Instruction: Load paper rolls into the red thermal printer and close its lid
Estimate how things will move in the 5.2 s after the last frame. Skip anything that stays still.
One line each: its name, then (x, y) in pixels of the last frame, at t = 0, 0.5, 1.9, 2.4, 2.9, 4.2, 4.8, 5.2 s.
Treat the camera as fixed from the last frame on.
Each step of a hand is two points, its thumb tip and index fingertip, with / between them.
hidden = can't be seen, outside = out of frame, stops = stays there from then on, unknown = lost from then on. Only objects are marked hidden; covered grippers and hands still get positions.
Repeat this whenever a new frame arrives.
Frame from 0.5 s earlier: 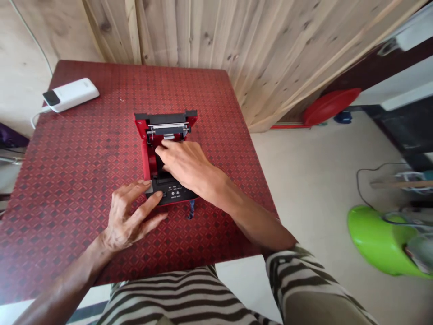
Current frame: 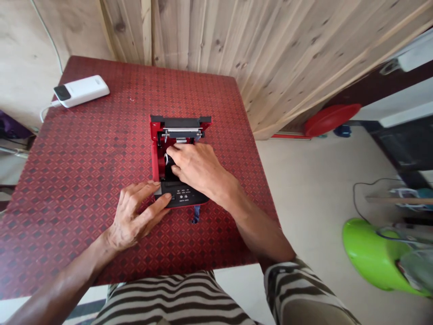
black paper roll with white core: (172, 161) (174, 158) (210, 153) stops
black paper roll with loose crumpled end: hidden hidden (231, 184) (173, 164) (172, 168) (175, 166) stops
left hand: (162, 207)/(166, 197) (161, 207)/(167, 196) (160, 206)/(169, 195) (161, 208)/(167, 197) (161, 208)/(165, 198) (160, 167)/(161, 140) (170, 190)/(167, 176) (176, 194)/(171, 179)
right hand: (176, 160)/(169, 156) (178, 160)/(170, 158) (224, 189)/(220, 177) (180, 163)/(173, 165) (178, 159)/(173, 166) (179, 177)/(173, 183) (180, 173)/(181, 180) (181, 178)/(175, 183)

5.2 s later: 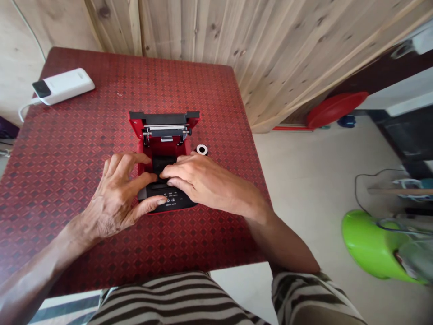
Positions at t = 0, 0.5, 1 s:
left hand: (161, 199)/(158, 181) (159, 178)/(158, 169) (158, 179)/(160, 165)
right hand: (168, 179)/(163, 185) (171, 171)/(163, 176) (173, 179)/(168, 185)

